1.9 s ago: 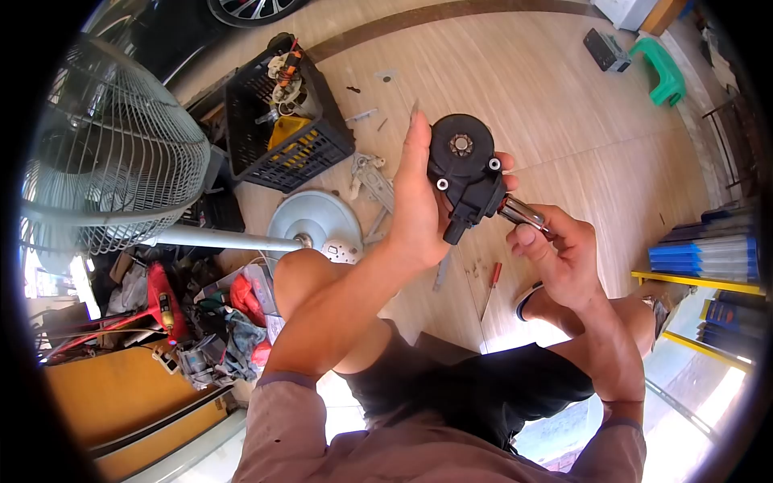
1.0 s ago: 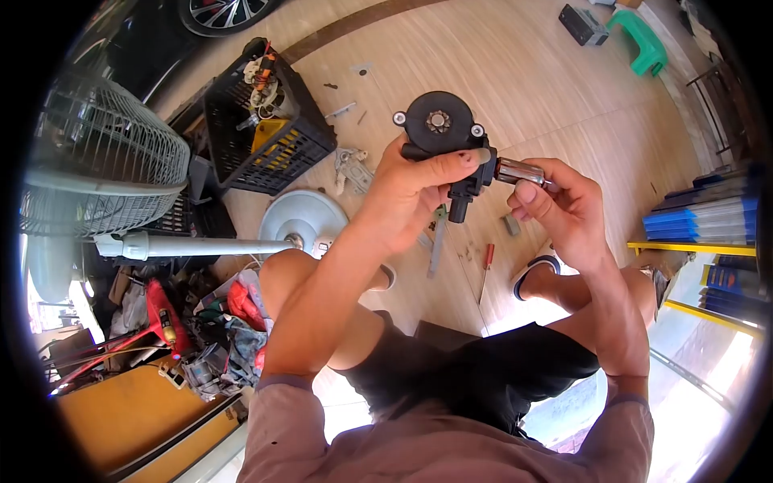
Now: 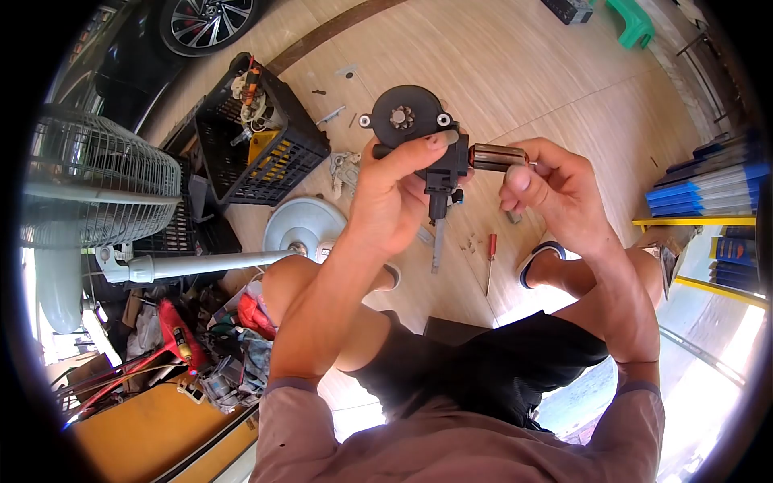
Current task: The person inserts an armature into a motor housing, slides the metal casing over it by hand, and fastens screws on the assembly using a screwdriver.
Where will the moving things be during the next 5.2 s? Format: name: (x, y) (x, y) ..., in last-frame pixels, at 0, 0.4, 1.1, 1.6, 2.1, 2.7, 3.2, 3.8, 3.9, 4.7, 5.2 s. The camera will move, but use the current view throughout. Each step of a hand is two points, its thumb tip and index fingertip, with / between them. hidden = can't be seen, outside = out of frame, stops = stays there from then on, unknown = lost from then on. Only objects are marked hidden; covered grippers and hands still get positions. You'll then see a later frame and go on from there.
left hand: (431, 140)/(443, 110) (420, 135)/(434, 109) (423, 135)/(432, 128) (428, 140)/(433, 130) (435, 146)/(441, 137) (447, 144)/(453, 135) (446, 148)/(451, 140) (447, 144)/(450, 137) (449, 142)/(451, 136) (446, 152)/(449, 142) (444, 146)/(449, 141)
right hand: (511, 174)/(500, 169) (513, 183)/(508, 138) (516, 178)/(514, 145) (515, 177)/(511, 156) (505, 188)/(501, 154) (510, 185)/(505, 153) (505, 185)/(498, 174) (502, 189)/(499, 164) (502, 186)/(500, 158) (500, 197)/(497, 174) (505, 181)/(496, 165)

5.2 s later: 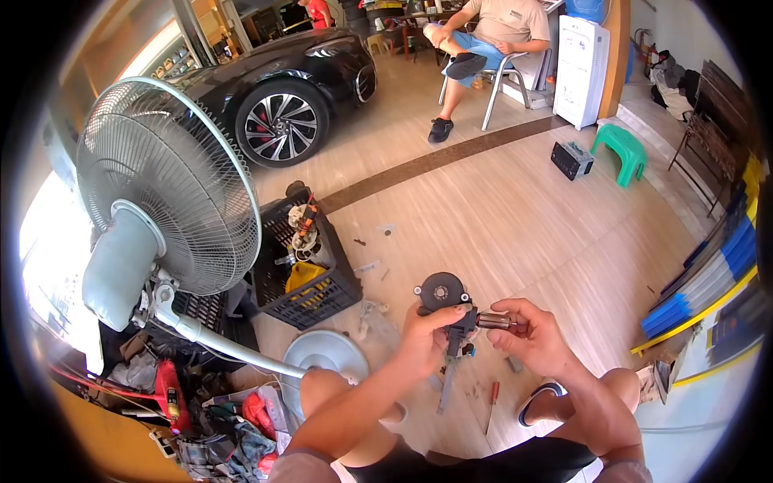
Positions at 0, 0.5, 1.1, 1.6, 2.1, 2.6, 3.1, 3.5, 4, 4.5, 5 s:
left hand: (459, 306)/(463, 303) (457, 304)/(461, 301) (459, 309)/(461, 298) (444, 301)/(450, 289) (448, 309)/(447, 293) (462, 305)/(464, 298) stops
right hand: (495, 327)/(491, 317) (497, 323)/(489, 318) (494, 332)/(490, 333) (497, 330)/(495, 330) (496, 329)/(495, 321) (498, 330)/(493, 318) (497, 328)/(494, 315) stops

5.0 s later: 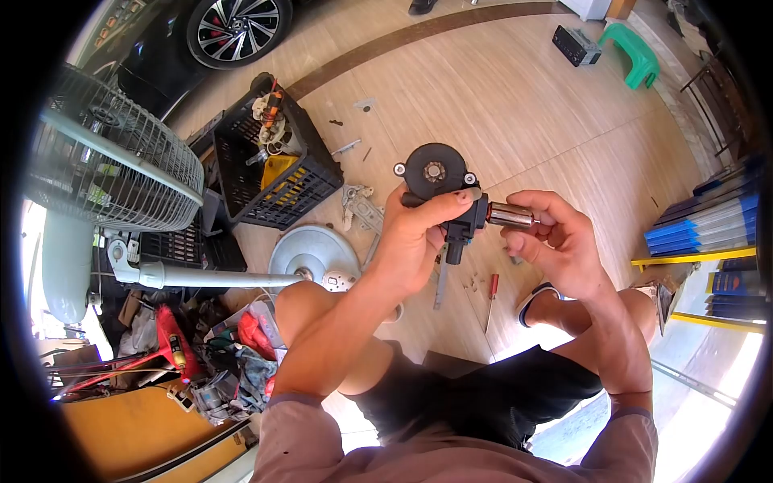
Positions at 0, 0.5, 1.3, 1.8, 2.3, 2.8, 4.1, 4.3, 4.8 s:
right hand: (520, 224)/(509, 206) (515, 235)/(507, 213) (517, 234)/(509, 209) (517, 233)/(509, 220) (518, 235)/(508, 218) (516, 233)/(509, 213) (518, 234)/(512, 215) (516, 234)/(510, 214) (512, 240)/(512, 204)

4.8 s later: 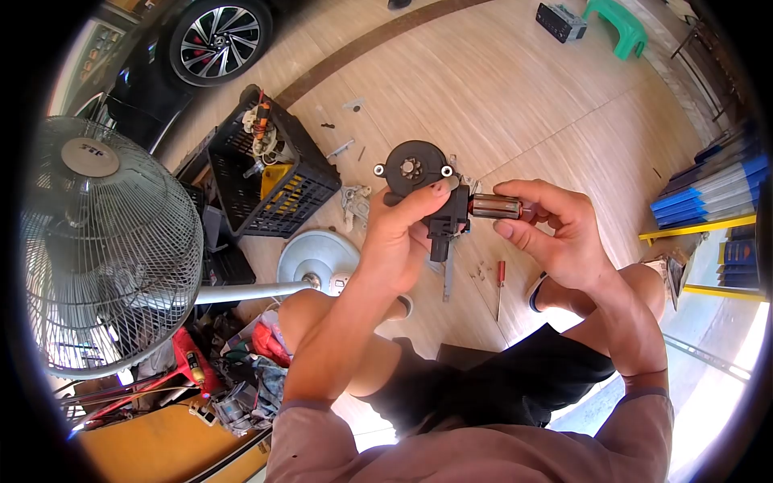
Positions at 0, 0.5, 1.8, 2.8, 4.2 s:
right hand: (503, 230)/(499, 193) (513, 212)/(503, 202) (504, 225)/(503, 195) (508, 218)/(504, 193) (516, 228)/(514, 197)

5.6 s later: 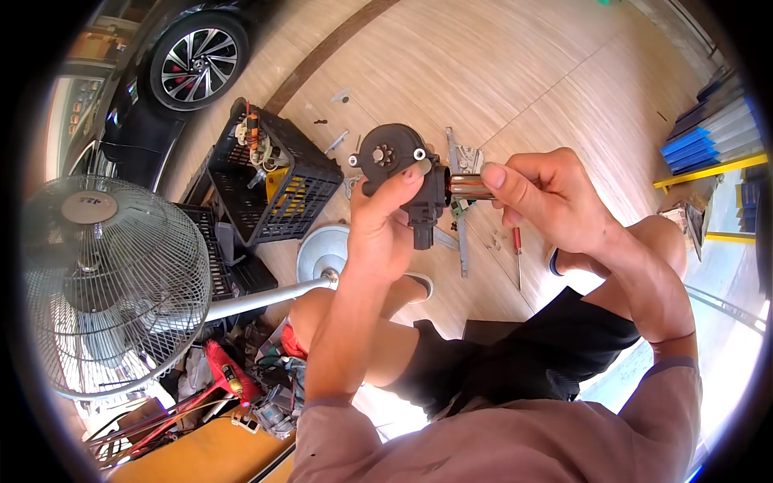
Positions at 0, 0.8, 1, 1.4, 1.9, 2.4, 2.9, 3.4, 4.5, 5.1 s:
right hand: (490, 172)/(514, 215) (493, 194)/(496, 181) (489, 199)/(485, 167) (487, 199)/(485, 175) (486, 194)/(485, 177) (483, 193)/(479, 167) (487, 202)/(481, 177) (486, 196)/(477, 171) (483, 193)/(477, 172) (488, 207)/(484, 180)

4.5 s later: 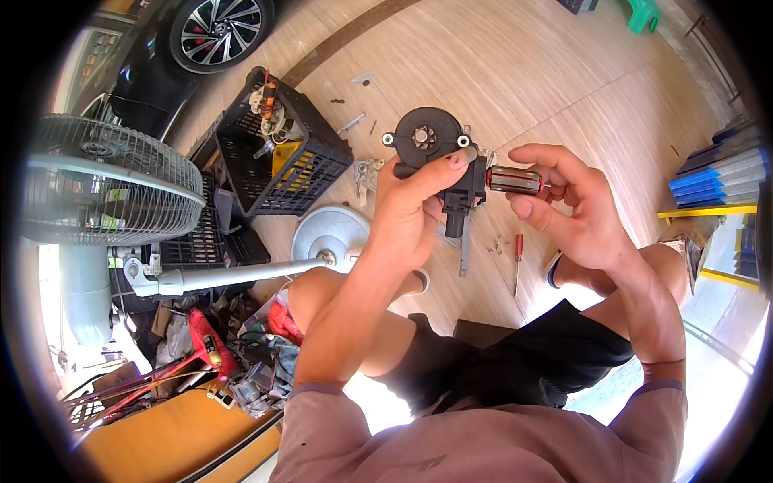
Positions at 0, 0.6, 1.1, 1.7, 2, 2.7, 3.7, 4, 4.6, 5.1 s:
right hand: (524, 192)/(516, 171) (522, 207)/(518, 180) (523, 192)/(515, 173) (519, 201)/(514, 176) (515, 203)/(514, 169) (519, 197)/(519, 164) (512, 199)/(512, 164) (517, 193)/(513, 165) (511, 197)/(511, 160) (512, 200)/(508, 154)

